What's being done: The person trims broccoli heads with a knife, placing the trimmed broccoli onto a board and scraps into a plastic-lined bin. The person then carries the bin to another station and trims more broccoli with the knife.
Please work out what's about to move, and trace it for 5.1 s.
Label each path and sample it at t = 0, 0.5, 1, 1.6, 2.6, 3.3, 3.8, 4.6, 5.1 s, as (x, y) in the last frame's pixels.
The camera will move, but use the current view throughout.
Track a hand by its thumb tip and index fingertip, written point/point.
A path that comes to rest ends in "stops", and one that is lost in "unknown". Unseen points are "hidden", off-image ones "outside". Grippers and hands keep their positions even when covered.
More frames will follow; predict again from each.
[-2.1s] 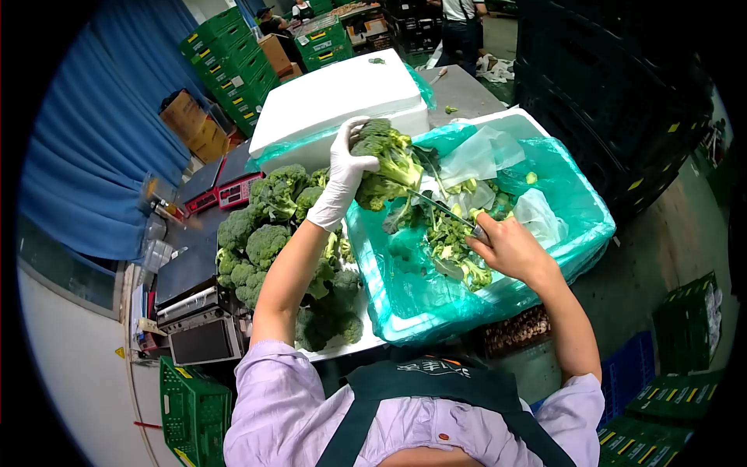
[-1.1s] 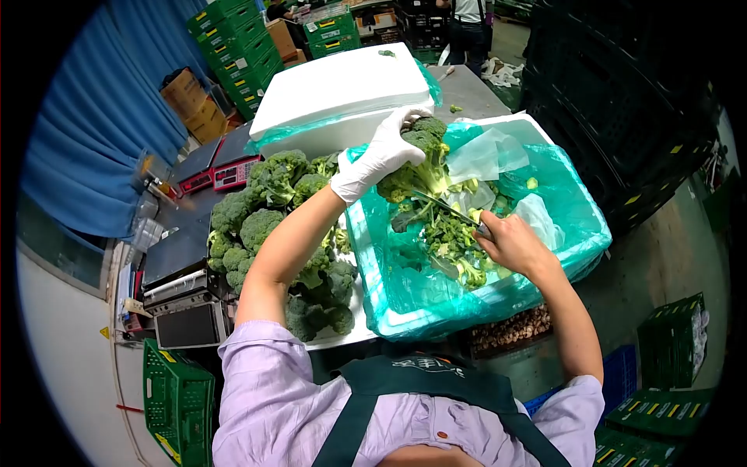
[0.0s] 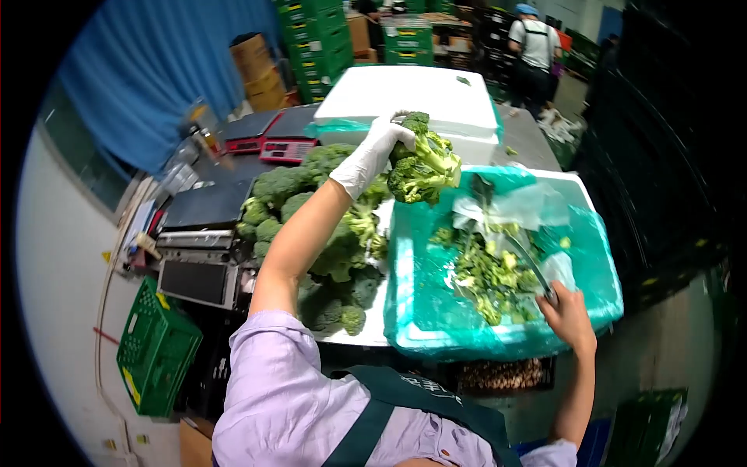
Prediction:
curved knife: (535, 269) (513, 272) (521, 262) (583, 263) (591, 268) (591, 269) (542, 268) (613, 249) (625, 313)
broccoli head: (421, 161) (287, 173) (274, 186) stops
translucent white plastic sheet: (519, 208) (519, 208) (519, 208) (519, 208) (484, 212) (443, 266) (455, 211) (451, 261) (451, 261)
left hand: (412, 143)/(413, 119) (284, 180)/(294, 148) (257, 183)/(259, 163) (458, 212)/(466, 199) (488, 182)/(478, 169) (441, 244)/(446, 239) (464, 161)/(477, 157) (476, 228)/(491, 228) (501, 219)/(503, 198)
right hand: (541, 299)/(553, 301) (515, 303)/(527, 306) (517, 290)/(529, 296) (559, 275)/(560, 283) (566, 277)/(567, 285) (567, 277)/(567, 285) (546, 288)/(552, 287) (615, 268)/(619, 281) (622, 332)/(629, 340)

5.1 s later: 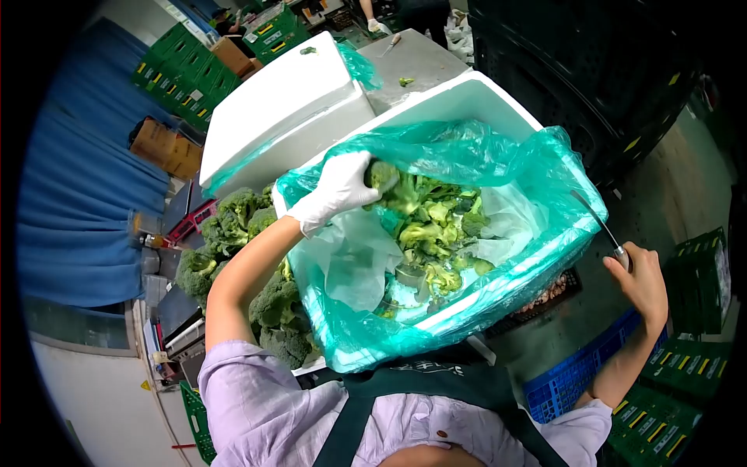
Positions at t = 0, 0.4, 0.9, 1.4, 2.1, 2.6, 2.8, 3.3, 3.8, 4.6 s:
curved knife: (605, 229) (498, 258) (451, 239) (424, 227) (412, 233) (424, 253) (460, 242) (446, 240) (402, 243) (368, 243)
broccoli head: (391, 184) (396, 200) (393, 192) (348, 166) (342, 179) (364, 185) (361, 179) (331, 185) (271, 234) (245, 235)
left hand: (382, 189)/(374, 163) (374, 189)/(378, 185) (367, 195)/(375, 177) (322, 178)/(314, 143) (320, 213)/(320, 157) (339, 220)/(351, 164) (344, 216)/(348, 158) (316, 232)/(329, 226) (266, 289)/(272, 288) (228, 257)/(243, 245)
right hand: (607, 259)/(622, 264) (490, 272)/(505, 264) (453, 247)/(465, 242) (442, 261)/(460, 257) (437, 261)/(451, 251) (434, 263)/(448, 255) (469, 246)/(476, 240) (468, 274)/(495, 275) (424, 273)/(447, 270) (390, 270)/(408, 265)

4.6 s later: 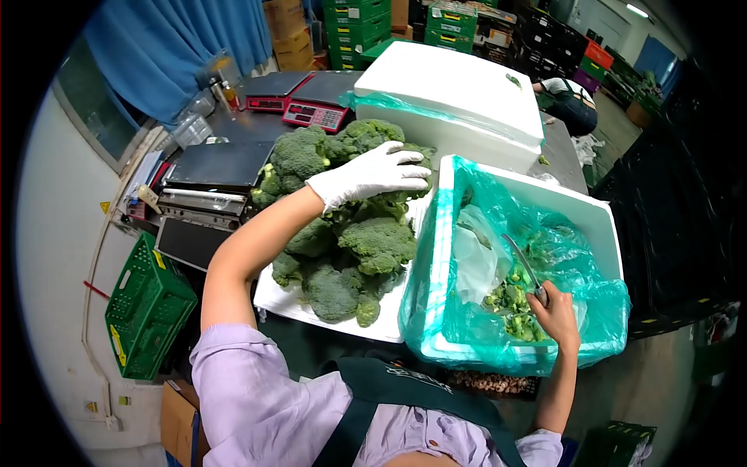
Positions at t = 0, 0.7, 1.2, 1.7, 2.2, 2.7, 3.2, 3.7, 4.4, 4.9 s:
curved knife: (528, 269) (560, 277) (601, 262) (623, 264) (644, 266) (642, 326) (596, 295) (557, 267) (567, 292) (575, 312)
broccoli head: hidden hidden hidden (559, 267) (550, 261) (568, 262) (570, 233) (540, 233) (551, 198) (525, 185)
green plastic liner: (516, 277) (516, 277) (516, 289) stops
translucent white plastic sheet: (476, 255) (476, 255) (476, 255) (514, 250) (497, 262) stops
left hand: (394, 178)/(426, 184) (455, 210)/(461, 196) (520, 241)/(532, 242) (546, 191)/(551, 196) (545, 260)/(554, 240) (563, 254)/(578, 232) (560, 217)/(558, 218) (531, 228)/(533, 221) (537, 190)/(537, 171) (509, 178)/(517, 161)
right hand: (530, 297)/(545, 302) (556, 303)/(565, 311) (598, 266)/(603, 271) (603, 280)/(604, 282) (644, 283)/(641, 292) (641, 343)/(639, 343) (586, 319)/(593, 318) (546, 287)/(555, 292) (531, 309)/(527, 318) (563, 337)/(556, 351)

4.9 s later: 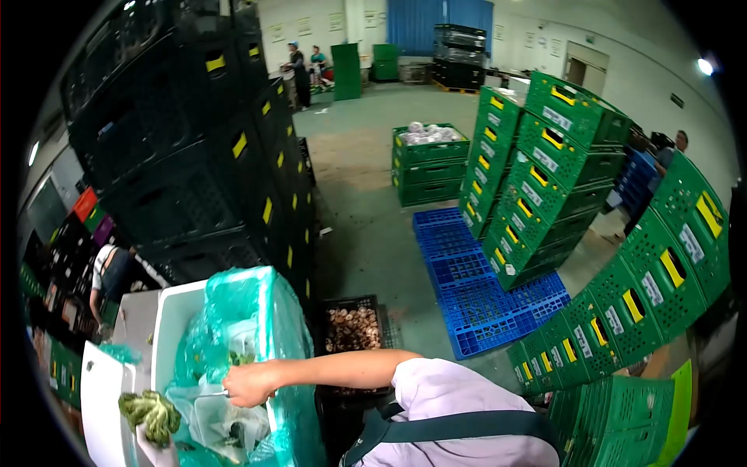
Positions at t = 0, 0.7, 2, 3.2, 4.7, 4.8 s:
curved knife: (214, 393) (235, 369) (199, 405) (204, 451) (208, 436) (209, 437)
broccoli head: (151, 416) (158, 398) (165, 426) outside (177, 458) (177, 457)
left hand: (151, 428)/(138, 416) (149, 408)/(154, 396) (155, 424)/(147, 417) unknown
right hand: (239, 398)/(257, 396) (243, 380)/(241, 368) (217, 400)/(220, 388) (220, 451)/(212, 441) (236, 433)/(231, 421) (235, 433)/(231, 422)

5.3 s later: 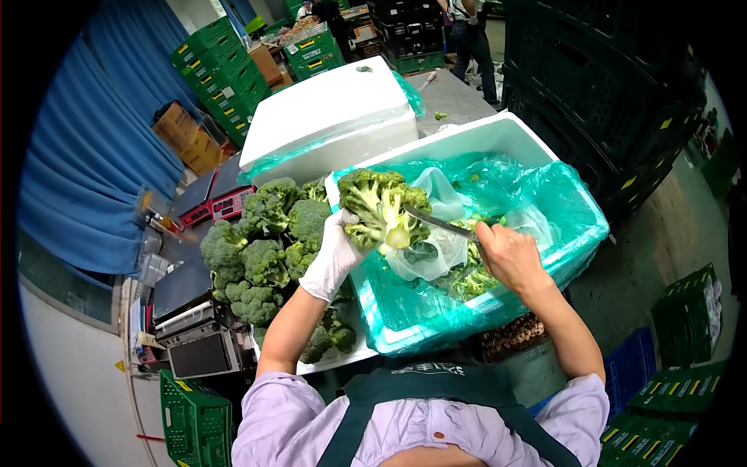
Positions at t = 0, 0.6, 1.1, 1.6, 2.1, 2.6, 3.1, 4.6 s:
curved knife: (447, 226) (468, 201) (447, 229) (462, 241) (457, 246) (492, 230) (595, 242) (554, 148)
broccoli head: (382, 209) (369, 207) (362, 212) (349, 214) (277, 246) stops
left hand: (355, 214)/(372, 199) (341, 212)/(357, 195) (324, 208)/(344, 190) (336, 229)/(321, 191) (276, 268)/(289, 255) (271, 274)/(273, 255) (342, 305)/(339, 292) (366, 298)/(354, 283)
right hand: (482, 241)/(483, 234) (473, 235)/(477, 239) (468, 261)/(479, 255) (469, 261)/(478, 257) (456, 263)/(467, 260) (495, 260)/(506, 257) (585, 263)/(593, 269) (565, 181)/(575, 176)

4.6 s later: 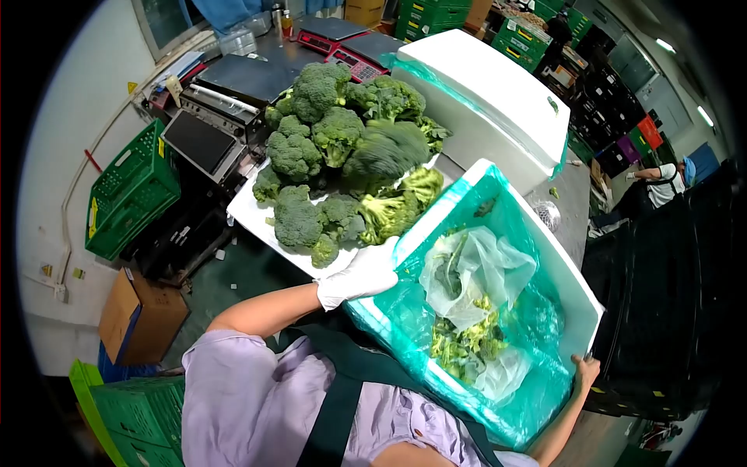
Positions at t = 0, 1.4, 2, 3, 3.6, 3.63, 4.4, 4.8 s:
curved knife: (595, 333) (573, 371) (569, 373) (510, 444) outside outside outside outside
white foam box: (481, 306) (468, 310) (479, 322) (475, 347) (452, 443) (455, 448) outside outside
green plastic liner: (469, 313) (460, 315) (468, 326) (463, 346) (444, 438) (447, 443) outside outside
left hand: (389, 272)/(393, 248) (381, 228)/(378, 233) (430, 262)/(430, 257) (459, 218)/(458, 221) (500, 355)/(502, 352) (502, 368)/(504, 363) (521, 449)/(523, 445) (551, 431)/(550, 428)
right hand: (574, 358)/(581, 363) (552, 383)/(554, 389) (549, 388)/(550, 392) (487, 443)/(481, 450) outside outside outside outside

